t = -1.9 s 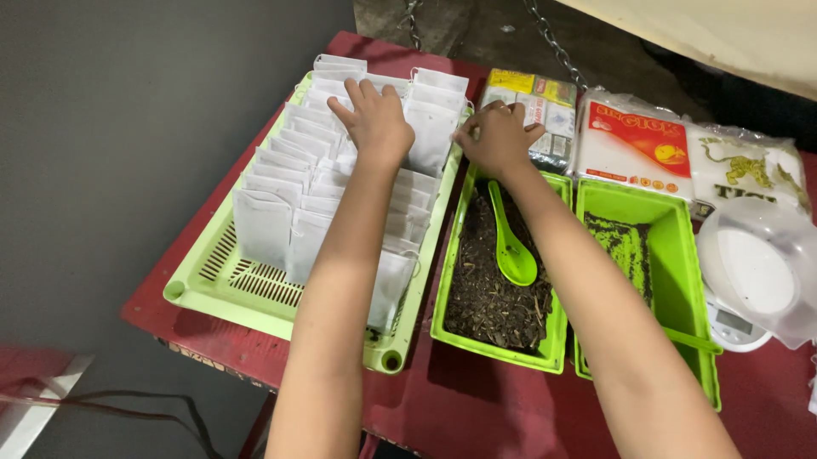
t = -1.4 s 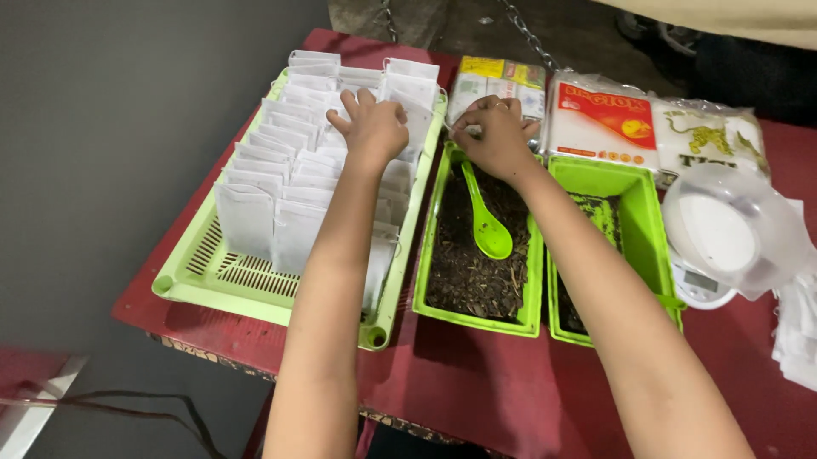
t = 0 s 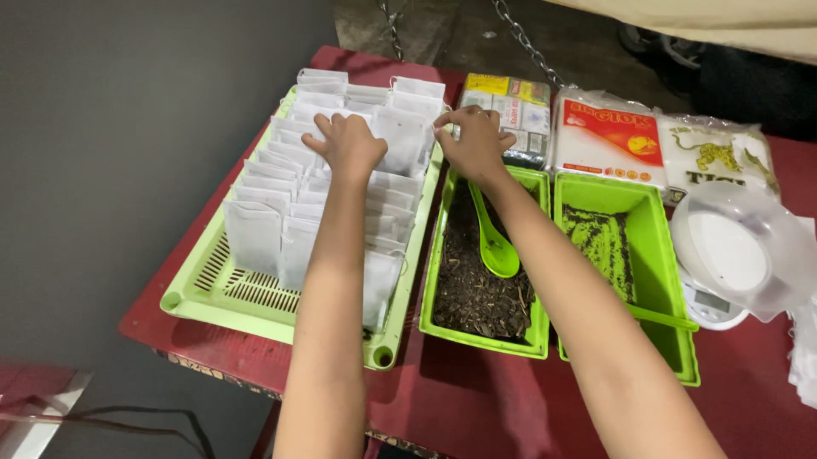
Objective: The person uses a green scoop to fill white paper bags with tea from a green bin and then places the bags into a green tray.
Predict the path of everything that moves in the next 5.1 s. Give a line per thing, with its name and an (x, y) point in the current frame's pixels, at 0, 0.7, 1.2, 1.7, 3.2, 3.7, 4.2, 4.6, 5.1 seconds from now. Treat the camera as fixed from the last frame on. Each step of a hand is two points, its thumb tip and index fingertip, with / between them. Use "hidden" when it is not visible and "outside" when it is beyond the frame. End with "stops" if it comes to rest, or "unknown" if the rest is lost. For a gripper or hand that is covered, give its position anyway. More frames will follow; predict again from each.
left hand: (379, 140)/(365, 138) (402, 151)/(382, 144) (412, 145)/(397, 136) (396, 137)/(390, 130) (493, 141)/(493, 126) (730, 229)/(730, 203) outside outside outside
right hand: (439, 134)/(436, 129) (449, 161)/(444, 153) (453, 169)/(450, 161) (422, 154)/(425, 149) (521, 140)/(512, 132) (777, 206)/(771, 202) outside outside outside

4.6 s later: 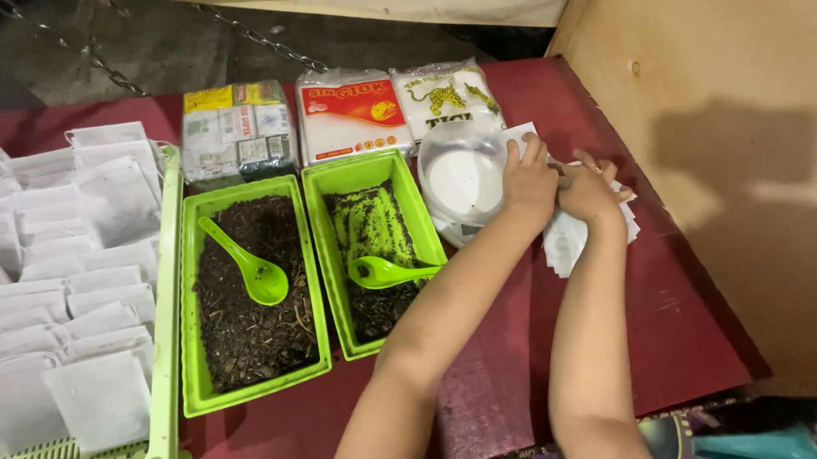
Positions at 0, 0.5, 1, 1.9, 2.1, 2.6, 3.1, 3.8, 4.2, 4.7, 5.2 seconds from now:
white paper drawstring tea bag: (562, 179) (567, 160) (461, 146) (240, 231) (234, 227) (260, 270) (280, 264) (242, 270) (260, 253) (257, 243) (257, 272)
left hand: (548, 176)/(543, 172) (549, 150)/(549, 146) (459, 170)/(447, 164) (227, 217)/(238, 237) (221, 224)/(237, 236) (236, 253)/(231, 248) (252, 265)/(216, 227) (220, 251)/(207, 241) (274, 266)/(236, 245) (276, 278)/(230, 243) (252, 263)/(237, 255)
right hand: (556, 192)/(550, 169) (573, 159)/(575, 147) (472, 140)/(471, 142) (259, 299)/(244, 243) (249, 263)/(244, 251) (279, 245)/(285, 239) (270, 249)/(285, 238) (267, 248)/(252, 228) (299, 229)/(283, 226) (287, 237)/(286, 230) (278, 249)/(279, 230)

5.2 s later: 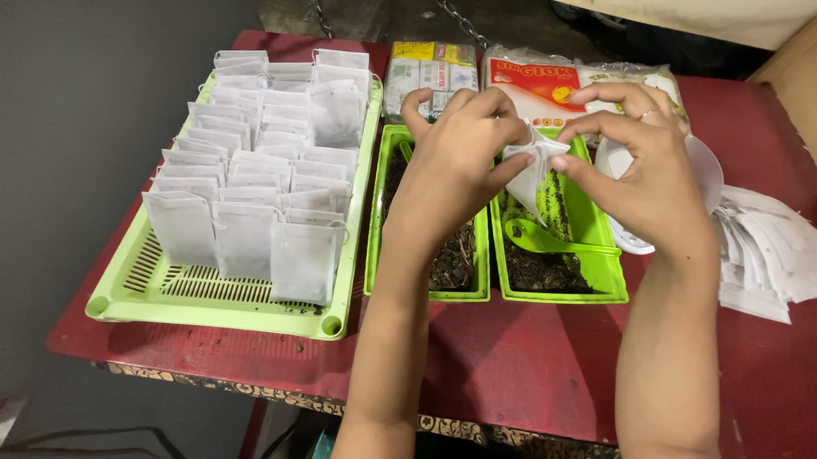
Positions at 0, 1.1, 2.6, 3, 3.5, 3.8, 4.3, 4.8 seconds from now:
white paper drawstring tea bag: (535, 170) (563, 196) (563, 172) (593, 150) (571, 145) (571, 162) (562, 143) (566, 159)
left hand: (531, 162)/(521, 152) (546, 171)/(530, 162) (598, 207)/(587, 131) (529, 230)/(520, 164) (566, 138)/(574, 137) (563, 144)/(543, 163) (545, 140)/(529, 142) (552, 218)/(539, 191)
right hand: (553, 158)/(561, 141) (575, 167)/(587, 172) (585, 141)/(587, 131) (643, 111)/(656, 96) (583, 142)/(592, 127) (594, 137)/(609, 133) (578, 165)/(584, 155) (612, 134)/(613, 112)

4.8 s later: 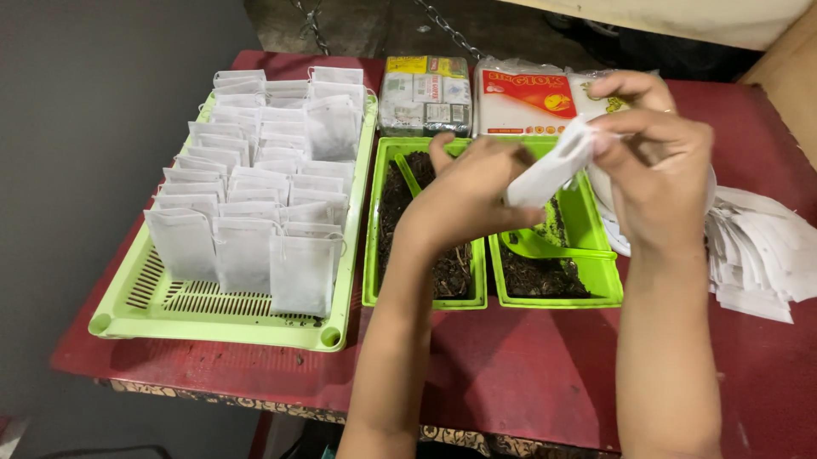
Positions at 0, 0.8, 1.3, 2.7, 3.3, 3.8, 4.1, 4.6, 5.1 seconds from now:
white paper drawstring tea bag: (551, 166) (511, 172) (513, 175) (525, 185) (522, 185) (523, 188) (518, 195) (509, 199) (532, 187)
green plastic scoop: (546, 247) (546, 247) (546, 237) (570, 258) (553, 223) (550, 236) (567, 221) (614, 170) (612, 159)
left hand: (541, 224)/(529, 197) (467, 180)/(475, 194) (472, 181)/(477, 194) (488, 202)/(487, 206) (488, 200)/(485, 206) (494, 202)/(485, 220) (486, 204)/(477, 221) (466, 211)/(466, 222) (527, 221)/(500, 203)
right hand: (593, 140)/(593, 120) (567, 226)/(560, 208) (577, 245)/(579, 241) (562, 225)/(581, 227) (557, 191)/(556, 182) (560, 216)/(559, 208) (583, 192)/(579, 190) (673, 125)/(672, 142) (672, 153)/(660, 143)

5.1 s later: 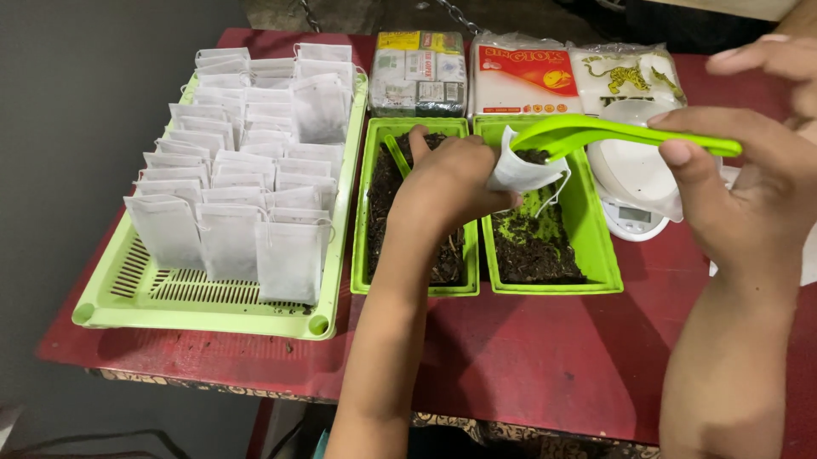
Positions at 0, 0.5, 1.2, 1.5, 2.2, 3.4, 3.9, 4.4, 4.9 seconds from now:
white paper drawstring tea bag: (525, 168) (501, 155) (508, 157) (524, 148) (546, 152) (583, 133) (590, 100) (593, 113) (583, 120)
green plastic scoop: (600, 133) (608, 121) (545, 219) (541, 227) stops
left hand: (519, 205)/(491, 186) (496, 189)/(464, 182) (503, 189)/(470, 184) (518, 183)/(485, 178) (523, 167)/(514, 165) (550, 185)/(522, 151) (528, 173)/(505, 169) (527, 176)/(498, 178) (534, 179)/(495, 181)
right hand: (671, 128)/(659, 117) (675, 90)/(671, 92) (578, 207)/(591, 203) (559, 195)/(579, 180) (578, 145)/(578, 153) (560, 177)/(556, 164) (560, 162)/(562, 155) (538, 191)/(542, 159) (533, 187)/(528, 170)

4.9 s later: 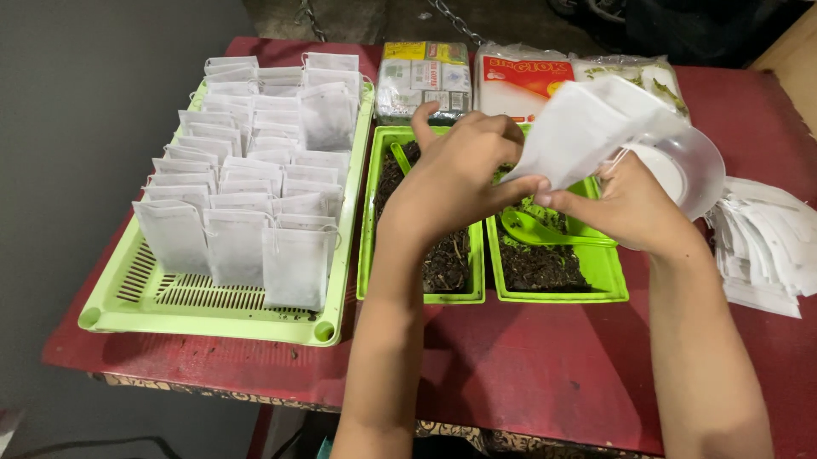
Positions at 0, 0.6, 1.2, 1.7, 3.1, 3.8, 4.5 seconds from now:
white paper drawstring tea bag: (591, 131) (583, 119) (568, 169) (568, 182) (541, 196) (541, 190) (534, 160)
left hand: (542, 188)/(503, 190) (543, 173)/(504, 177) (543, 157)/(533, 155) (569, 177)/(554, 158) (543, 179)/(532, 177) (563, 208)/(550, 148) (512, 195)/(493, 186)
right hand: (540, 196)/(535, 180) (547, 186)/(540, 176) (564, 189)/(567, 138) (568, 171)/(586, 161) (566, 167)/(567, 152) (573, 162)/(575, 152) (575, 222)/(575, 207)

